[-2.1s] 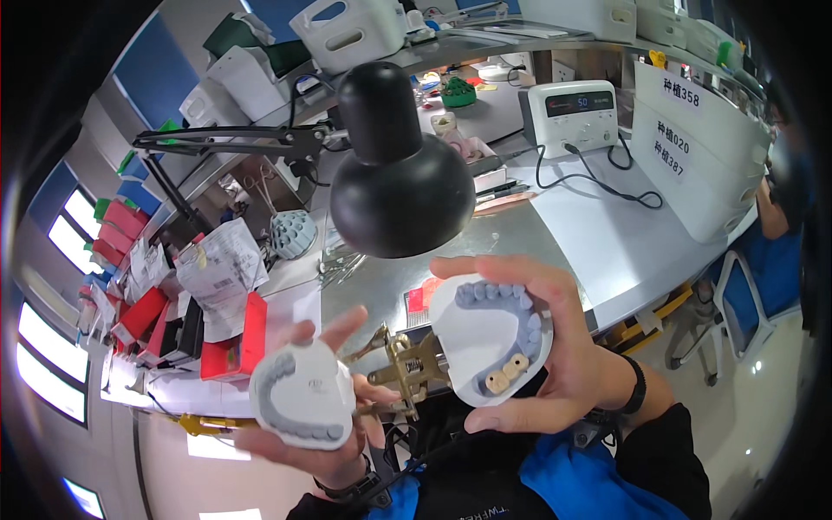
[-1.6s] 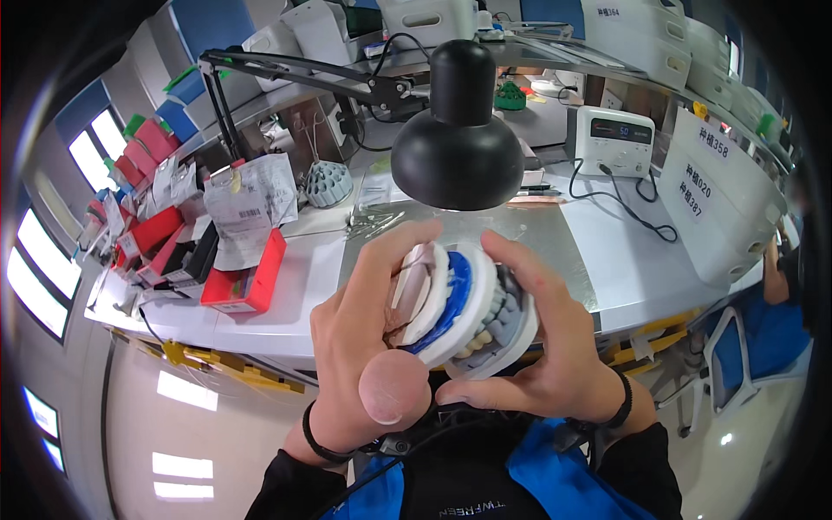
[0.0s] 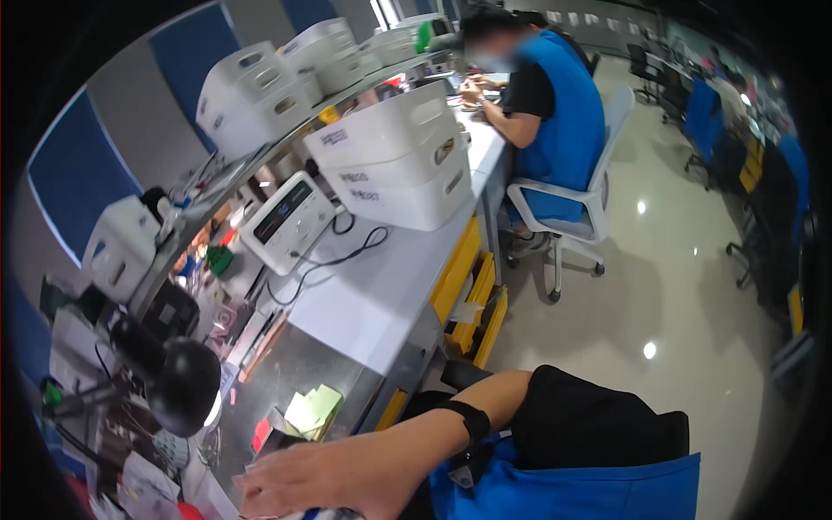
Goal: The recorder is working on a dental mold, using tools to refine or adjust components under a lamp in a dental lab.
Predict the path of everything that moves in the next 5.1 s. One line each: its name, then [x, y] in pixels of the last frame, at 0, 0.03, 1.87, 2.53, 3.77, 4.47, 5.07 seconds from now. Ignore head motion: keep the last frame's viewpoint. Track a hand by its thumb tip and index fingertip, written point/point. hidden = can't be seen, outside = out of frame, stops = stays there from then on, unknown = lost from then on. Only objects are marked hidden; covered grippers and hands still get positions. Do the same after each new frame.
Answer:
dental casts on hinged articulator: [328, 513] [326, 511] hidden [271, 374] [284, 383] [262, 401] [259, 401]
left hand: [250, 461]/[213, 446] [251, 454]/[215, 439] [243, 424]/[232, 409] [235, 411]/[232, 405] [246, 421]/[262, 430] [280, 431]/[240, 398] [278, 426]/[231, 398]
right hand: outside/[245, 504] outside/[254, 512] [296, 386]/[251, 372] [285, 387]/[245, 364] [304, 411]/[248, 369] [288, 411]/[235, 377] [282, 347]/[272, 342]

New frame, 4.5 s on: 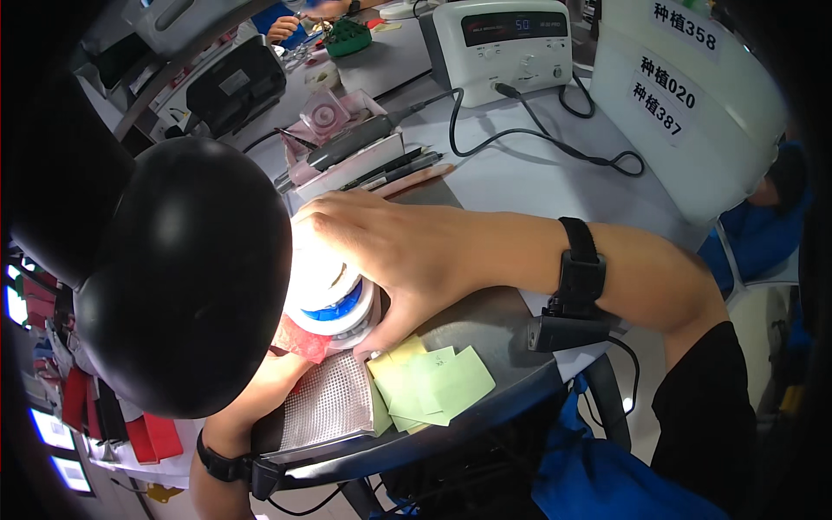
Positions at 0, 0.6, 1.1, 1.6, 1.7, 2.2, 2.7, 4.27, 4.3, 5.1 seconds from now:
dental casts on hinged articulator: [328, 296] [318, 289] [329, 294] [329, 294] [315, 305] hidden hidden [307, 289] [309, 287] [342, 281]
pink toothbrush: [413, 179] [413, 179] [358, 206] [360, 204] [343, 204] [418, 238] hidden [380, 194] [378, 194] [365, 207]
red articulating paper: [299, 341] [287, 341] [301, 348] [298, 350] [283, 363] hidden hidden [282, 336] [284, 334] [314, 327]
left hand: [332, 350]/[285, 263] [336, 351]/[269, 260] [353, 368]/[291, 280] [343, 372]/[291, 280] [329, 375]/[278, 284] [315, 326]/[268, 235] [330, 348]/[286, 256] [318, 344]/[251, 268] [319, 341]/[250, 260] [328, 338]/[277, 247]
right hand: [368, 338]/[299, 247] [404, 215]/[393, 198] [404, 192]/[392, 180] [401, 195]/[401, 182] [392, 191]/[393, 178] [431, 224]/[447, 211] [443, 312]/[422, 306] [410, 179]/[406, 168] [410, 184]/[406, 173] [405, 221]/[372, 207]

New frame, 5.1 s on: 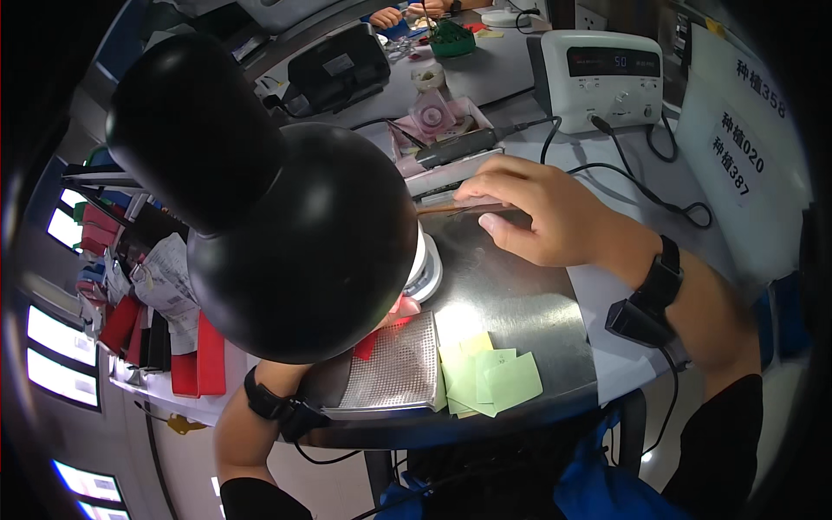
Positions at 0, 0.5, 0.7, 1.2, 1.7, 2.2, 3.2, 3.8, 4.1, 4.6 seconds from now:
dental casts on hinged articulator: [425, 266] [445, 266] [455, 287] [489, 298] [512, 313] [483, 304] [459, 273] [446, 271] [455, 275] [447, 271]
pink toothbrush: [462, 205] [474, 204] stops
red articulating paper: [391, 302] [414, 301] [412, 319] [447, 332] [466, 356] [437, 335] hidden hidden hidden hidden
green and yellow paper slips: [490, 377] [490, 377] [490, 377] [490, 377] [490, 377] [490, 377] [474, 377] [476, 382] [474, 388] [473, 375]
left hand: [399, 315]/[371, 223] [421, 338]/[390, 196] [433, 363]/[404, 197] [449, 337]/[419, 198] [441, 343]/[423, 234] [461, 367]/[432, 227] [445, 327]/[409, 225] [442, 338]/[383, 202] [453, 345]/[398, 219] [456, 339]/[391, 202]
right hand: [493, 225]/[466, 205] [488, 289]/[445, 211] [492, 320]/[442, 229] [510, 349]/[457, 255] [517, 353]/[467, 278] [500, 342]/[455, 253] [491, 368]/[482, 350] [516, 365]/[489, 367] [523, 426]/[476, 349] [510, 406]/[477, 344]

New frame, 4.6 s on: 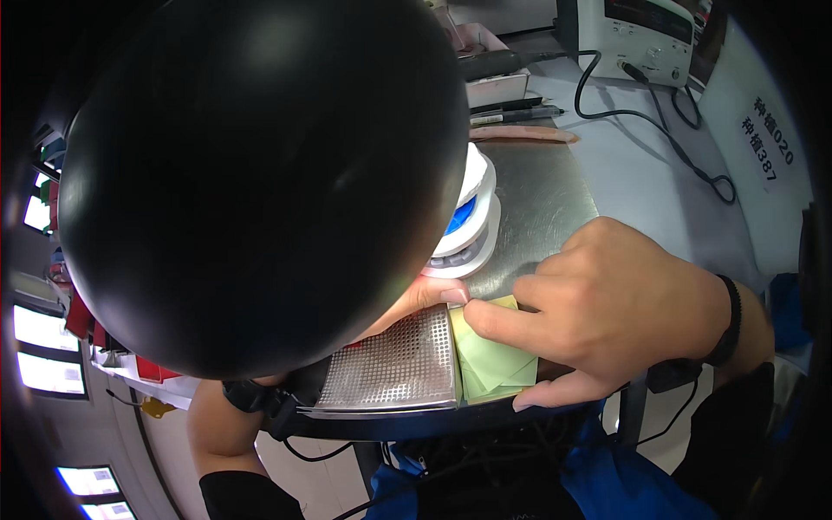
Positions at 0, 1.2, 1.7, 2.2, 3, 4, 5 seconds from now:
dental casts on hinged articulator: [468, 218] [510, 255] [505, 261] [492, 264] [497, 249] [514, 273] [507, 275]
left hand: [474, 308]/[399, 128] [468, 332]/[448, 236] [460, 350]/[442, 217] [443, 323]/[428, 204] [426, 290]/[393, 164] [455, 307]/[434, 179] [452, 340]/[455, 211]
right hand: [534, 391]/[499, 314] [510, 313]/[471, 190] [507, 317]/[464, 192] [503, 320]/[460, 203] [511, 317]/[468, 158] [519, 346]/[467, 209] [517, 348]/[456, 216]

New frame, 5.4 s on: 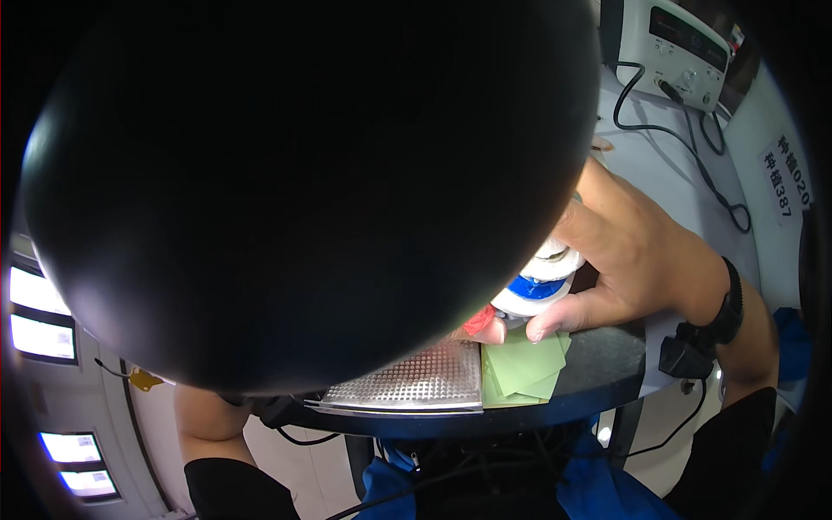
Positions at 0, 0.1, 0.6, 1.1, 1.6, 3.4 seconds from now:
dental casts on hinged articulator: [539, 282] [535, 282] [542, 279] [531, 277] [530, 271] [527, 247]
red articulating paper: [478, 320] [471, 321] [469, 319] [467, 317] [471, 303] [392, 314]
left hand: [484, 339]/[501, 208] [483, 359]/[512, 220] unknown
right hand: [537, 353]/[495, 210] [535, 352]/[493, 213] [548, 350]/[502, 229] [541, 352]/[489, 223] [541, 343]/[488, 202] [539, 339]/[497, 160]

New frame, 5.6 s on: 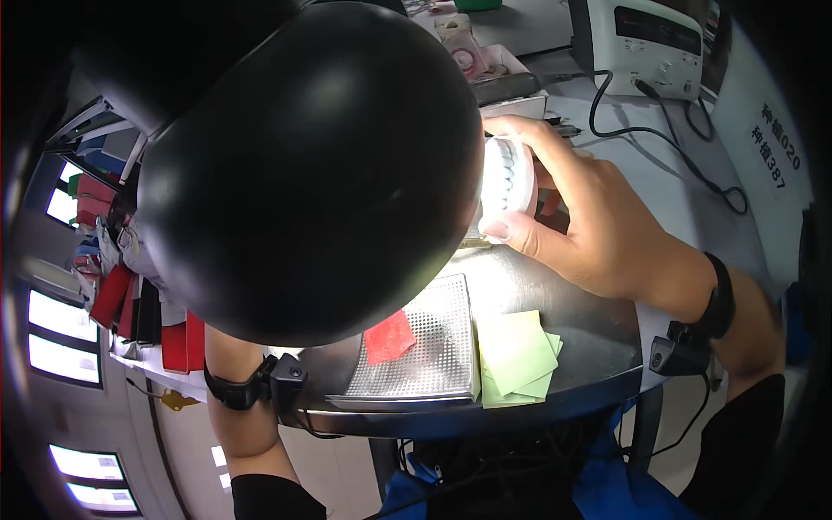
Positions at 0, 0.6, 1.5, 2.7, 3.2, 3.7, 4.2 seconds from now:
dental casts on hinged articulator: [507, 182] [511, 193] [482, 197] hidden hidden hidden hidden
grey dental handpiece: [507, 88] [507, 88] [507, 88] hidden hidden hidden [518, 400]
left hand: [325, 226]/[322, 196] [320, 220]/[316, 191] [293, 253]/[286, 221] [406, 309]/[417, 292] [386, 314]/[402, 294] [396, 378]/[409, 356] [404, 385]/[410, 362]
right hand: [505, 231]/[490, 134] [483, 239]/[487, 147] [470, 251]/[485, 157] [482, 99]/[489, 71] [527, 137]/[550, 86] [549, 264]/[561, 209] [478, 331]/[488, 278]

